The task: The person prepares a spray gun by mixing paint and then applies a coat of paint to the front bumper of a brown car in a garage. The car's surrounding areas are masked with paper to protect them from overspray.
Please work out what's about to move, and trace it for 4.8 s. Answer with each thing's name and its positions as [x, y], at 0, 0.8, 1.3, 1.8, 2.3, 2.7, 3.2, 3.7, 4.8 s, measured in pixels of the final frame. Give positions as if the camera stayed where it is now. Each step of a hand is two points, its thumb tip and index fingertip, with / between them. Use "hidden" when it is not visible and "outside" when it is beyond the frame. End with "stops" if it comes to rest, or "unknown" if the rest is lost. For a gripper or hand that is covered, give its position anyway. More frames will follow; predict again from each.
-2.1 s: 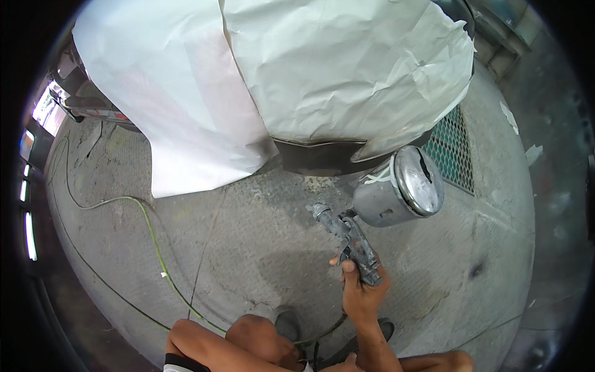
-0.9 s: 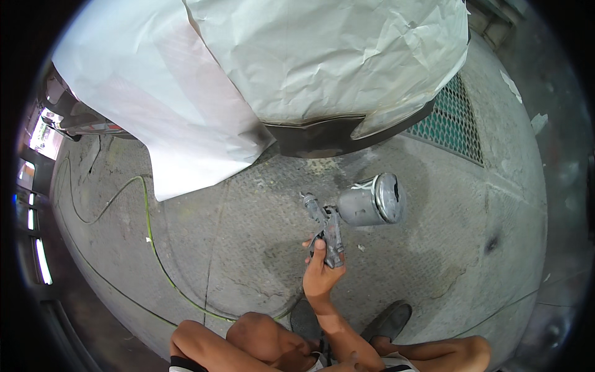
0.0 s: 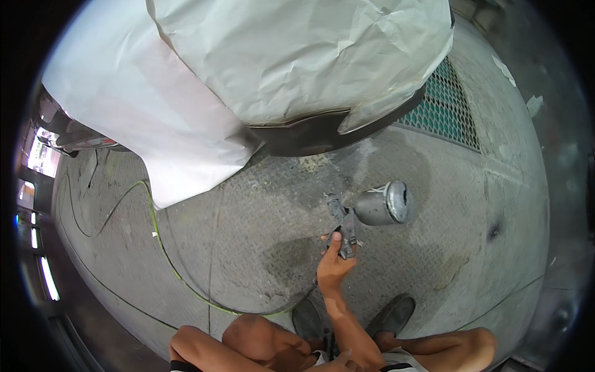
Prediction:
metal spray gun with paint cup: [353, 216] [348, 209] [387, 210] [396, 213] [379, 205] [382, 203] [402, 204] [400, 206] [371, 213]
left hand: [376, 307]/[319, 285] outside outside/[384, 369] outside outside outside outside outside outside
right hand: [336, 233]/[332, 232] [332, 228]/[333, 225] [373, 225]/[368, 224] [379, 229]/[376, 227] [366, 229]/[363, 225] [369, 226]/[364, 224] [392, 223]/[384, 223] [392, 226]/[385, 224] [362, 236]/[356, 234]

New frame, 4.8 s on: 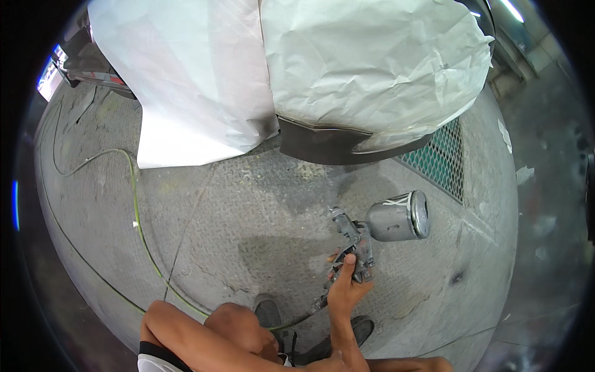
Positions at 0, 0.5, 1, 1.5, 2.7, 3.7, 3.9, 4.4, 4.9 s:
metal spray gun with paint cup: [366, 232] [349, 226] [366, 215] [369, 233] [372, 227] [356, 205] [371, 202] [373, 208] [401, 216]
right hand: [355, 252]/[346, 249] [333, 243]/[328, 243] [356, 227]/[344, 228] [352, 248]/[340, 247] [351, 248]/[350, 238] [336, 238]/[334, 223] [350, 227]/[339, 224] [351, 239]/[354, 221] [383, 235]/[375, 230]

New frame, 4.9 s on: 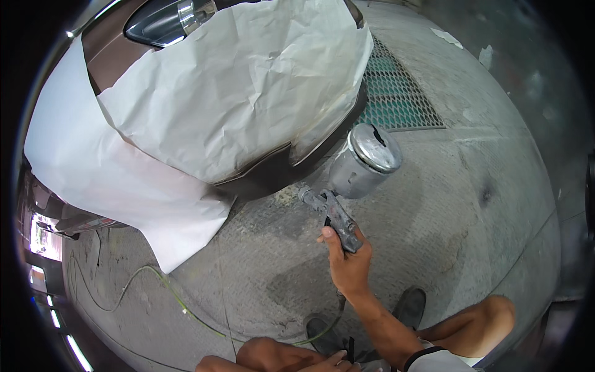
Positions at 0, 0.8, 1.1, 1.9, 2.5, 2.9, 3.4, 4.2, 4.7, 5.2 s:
metal spray gun with paint cup: [340, 197] [354, 195] [310, 227] [309, 233] [334, 232] [295, 235] [256, 232] [255, 229] [353, 229] [351, 232]
left hand: outside outside/[379, 371] outside outside outside/[366, 369] outside/[348, 362] outside/[356, 357] [340, 369]/[349, 357] [262, 229]/[248, 213] [268, 209]/[255, 186]
right hand: [328, 225]/[327, 222] [344, 219]/[342, 218] [304, 260]/[306, 249] [303, 256]/[303, 254] [328, 249]/[326, 248] [285, 260]/[290, 256] [253, 266]/[255, 239] [253, 258]/[259, 230] [343, 253]/[353, 241] [344, 263]/[350, 270]

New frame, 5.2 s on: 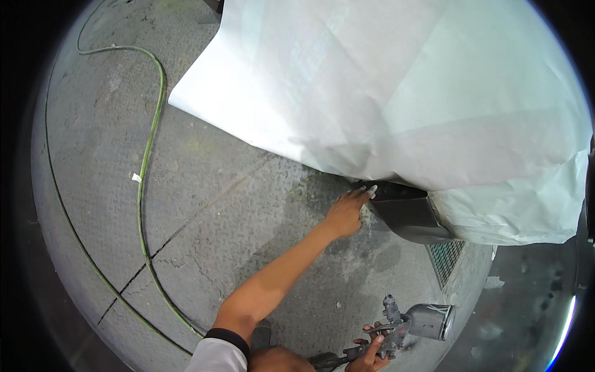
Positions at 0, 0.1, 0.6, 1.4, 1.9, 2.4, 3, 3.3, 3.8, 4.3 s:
metal spray gun with paint cup: [405, 325] [405, 326] [411, 339] [427, 340] [442, 311] [463, 358] outside [362, 295] [344, 228] [337, 243]
green air hose: [142, 177] [142, 177] [142, 177] [142, 177] [142, 177] [142, 177] [136, 9] [172, 2] [155, 31] hidden
left hand: [352, 214]/[371, 187] [352, 216]/[372, 190] [339, 218]/[340, 204] outside unknown
right hand: [378, 337]/[367, 339] [383, 335]/[368, 338] [404, 349]/[375, 357] [419, 354]/[408, 345] [434, 335]/[432, 320] outside/[440, 369] outside [326, 278]/[347, 294] [313, 205]/[332, 222] [310, 213]/[325, 231]

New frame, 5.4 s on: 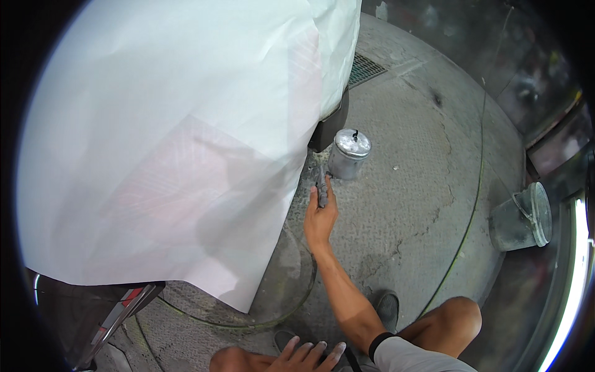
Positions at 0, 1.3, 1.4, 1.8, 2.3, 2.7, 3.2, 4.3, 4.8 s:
metal spray gun with paint cup: [332, 169] [350, 171] [351, 169] [350, 173] [344, 181] [338, 182] [328, 172] [336, 191] [330, 178]
right hand: [315, 189]/[327, 180] [321, 194]/[338, 179] [322, 192]/[339, 176] [323, 196]/[341, 180] [320, 201]/[338, 185] [319, 199]/[333, 186] [309, 191]/[323, 179] [313, 206]/[330, 195] [309, 196]/[324, 185]

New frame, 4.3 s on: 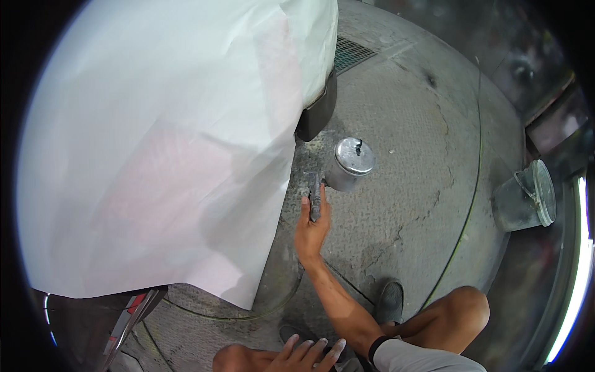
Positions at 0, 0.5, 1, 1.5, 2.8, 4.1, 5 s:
metal spray gun with paint cup: [328, 180] [321, 168] [320, 159] [328, 176] [353, 189] [391, 153] [406, 60]
green air hose: [200, 315] [200, 315] [200, 315] [200, 315] [200, 315] hidden [230, 370]
right hand: [305, 198]/[322, 185] [300, 188]/[316, 175] [297, 177]/[313, 167] [307, 194]/[323, 183] [331, 210]/[347, 194] [382, 172]/[384, 161] [411, 72]/[405, 77]

